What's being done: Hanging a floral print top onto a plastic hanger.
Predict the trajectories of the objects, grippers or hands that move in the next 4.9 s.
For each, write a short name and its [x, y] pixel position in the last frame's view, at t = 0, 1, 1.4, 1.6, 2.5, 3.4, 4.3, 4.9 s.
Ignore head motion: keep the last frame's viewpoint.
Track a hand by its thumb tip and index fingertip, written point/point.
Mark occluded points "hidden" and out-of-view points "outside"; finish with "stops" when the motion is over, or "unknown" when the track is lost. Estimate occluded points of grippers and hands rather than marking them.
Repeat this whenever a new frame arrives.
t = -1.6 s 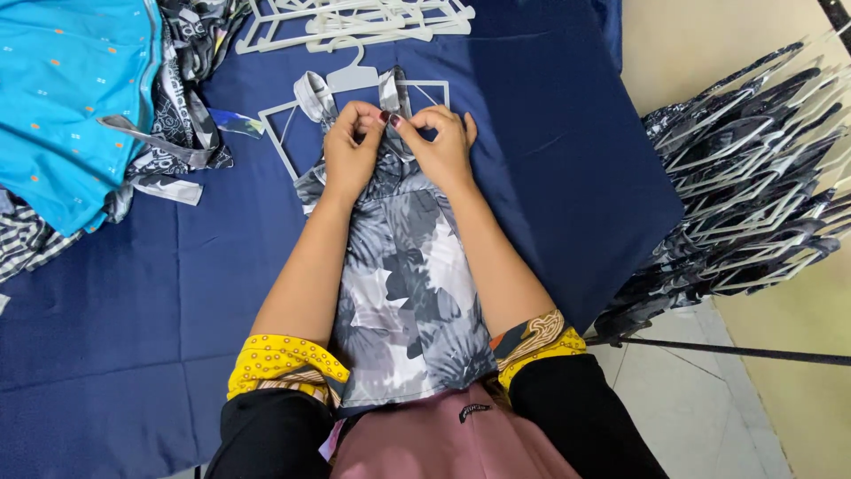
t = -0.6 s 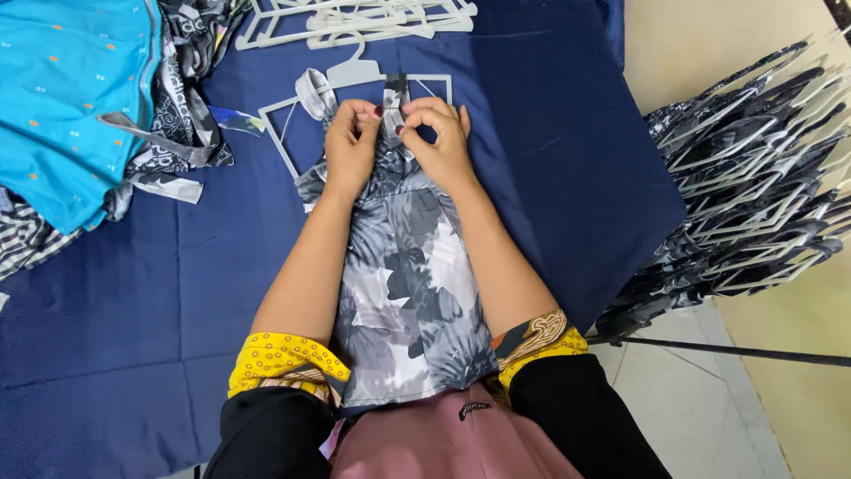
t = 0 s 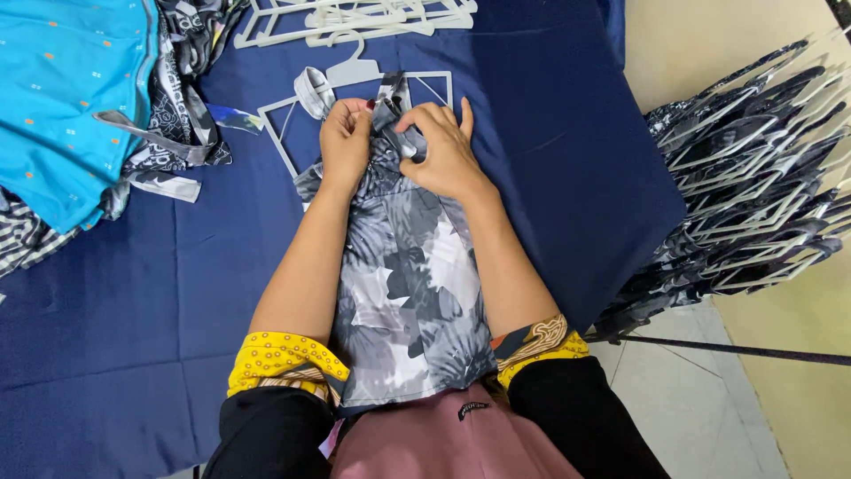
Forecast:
left hand: [368, 109]/[370, 110] [374, 113]/[377, 113] [375, 116]/[380, 116] [378, 115]/[381, 118] [392, 118]/[388, 118] [394, 115]/[382, 103] [397, 148]/[389, 98] [298, 77]/[313, 59]
right hand: [406, 166]/[402, 131] [417, 162]/[406, 154] [423, 204]/[412, 195] [435, 222]/[422, 215] [417, 120]/[415, 118] [408, 147]/[410, 129] [418, 97]/[417, 95] [378, 135]/[376, 134]

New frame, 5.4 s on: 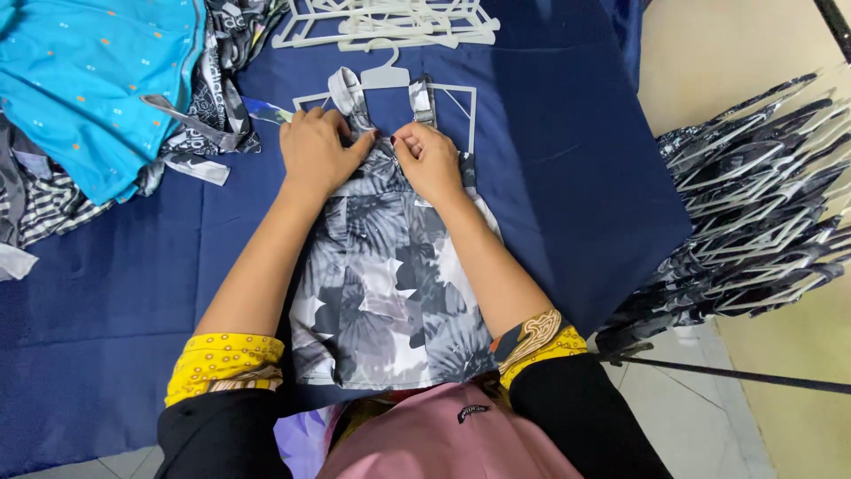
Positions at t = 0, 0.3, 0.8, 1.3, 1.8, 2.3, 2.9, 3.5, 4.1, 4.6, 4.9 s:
left hand: [369, 136]/[342, 140] [364, 144]/[349, 148] [373, 158]/[372, 162] [356, 108]/[360, 104] [358, 126]/[372, 102] [371, 129]/[362, 94] [367, 122]/[364, 103] [368, 123]/[361, 99] [352, 116]/[353, 94] [342, 110]/[346, 90] [345, 111]/[345, 91]
right hand: [400, 146]/[395, 142] [398, 147]/[394, 144] [387, 146]/[383, 120] [396, 138]/[392, 122] [409, 106]/[398, 91] [385, 124]/[378, 116] [381, 126]/[380, 122] [389, 123]/[388, 125] [385, 136]/[381, 135] [375, 140]/[380, 128] [365, 153]/[376, 147]

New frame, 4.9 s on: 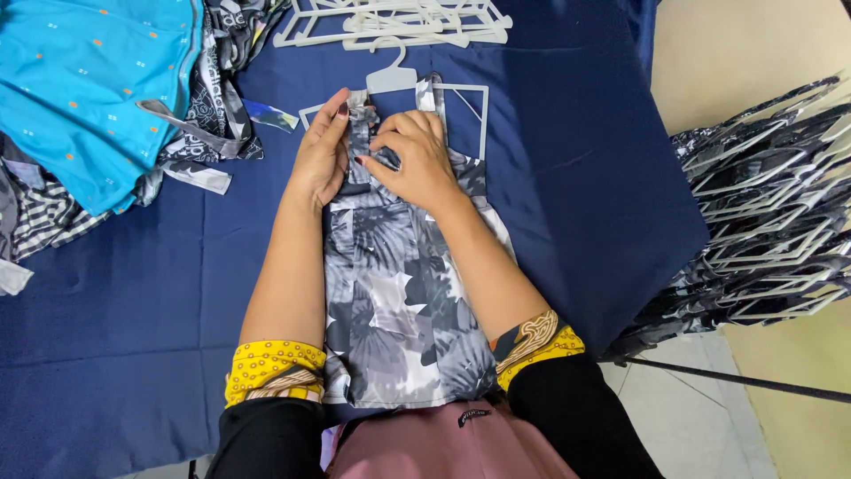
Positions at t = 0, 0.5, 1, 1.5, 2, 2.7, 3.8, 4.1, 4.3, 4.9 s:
grey floral print top: [396, 269] [394, 269] [398, 269] [397, 269] [398, 267] [399, 267] [409, 261] [405, 254] [407, 246] [409, 239]
white plastic frame hanger: [394, 106] [394, 106] [394, 106] [394, 106] [394, 106] [394, 106] [398, 117] [392, 101] [395, 79] [404, 75]
left hand: [343, 112]/[344, 91] [337, 112]/[332, 93] [332, 113]/[329, 96] [347, 122]/[344, 97] [354, 134]/[353, 96] [351, 124]/[322, 99] [315, 130]/[296, 136] [310, 117]/[305, 109] [303, 99]/[298, 90] [301, 97]/[303, 73]
right hand: [364, 158]/[376, 151] [374, 155]/[376, 157] [402, 177]/[400, 177] [385, 122]/[389, 130] [379, 131]/[378, 131] [382, 134]/[380, 135] [474, 131]/[483, 133] [473, 123]/[486, 112] [482, 103]/[477, 101] [508, 77]/[481, 86]

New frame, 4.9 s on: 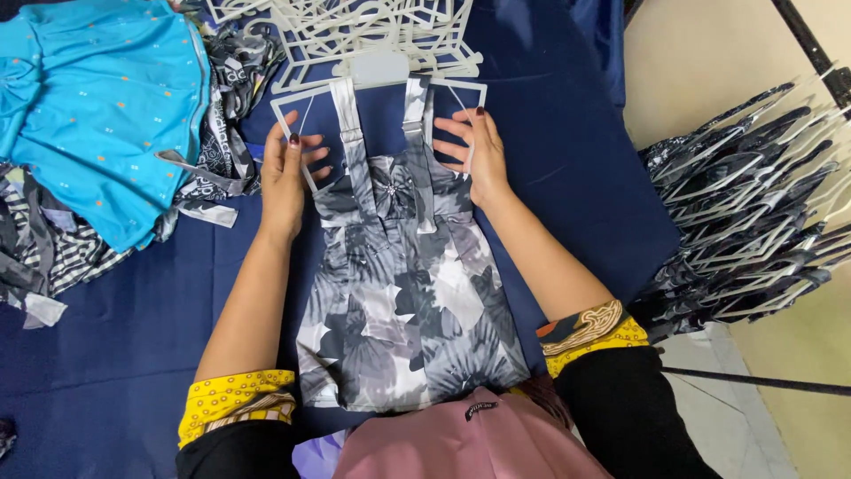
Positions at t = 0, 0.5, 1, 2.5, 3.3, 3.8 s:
grey floral print top: [402, 263] [410, 236] [401, 220] [403, 232] [405, 236] [415, 239]
white plastic frame hanger: [380, 114] [420, 83] [427, 71] [366, 72] [367, 76] [384, 75]
left hand: [293, 139]/[295, 118] [352, 258]/[355, 243] [328, 210]/[313, 202] [340, 182]/[336, 165] [337, 178]/[337, 158] [352, 178]/[351, 160]
right hand: [482, 107]/[459, 116] [518, 93]/[494, 97] [526, 88]/[497, 91] [447, 173]/[446, 158] [445, 166]/[450, 140] [462, 171]/[467, 143]

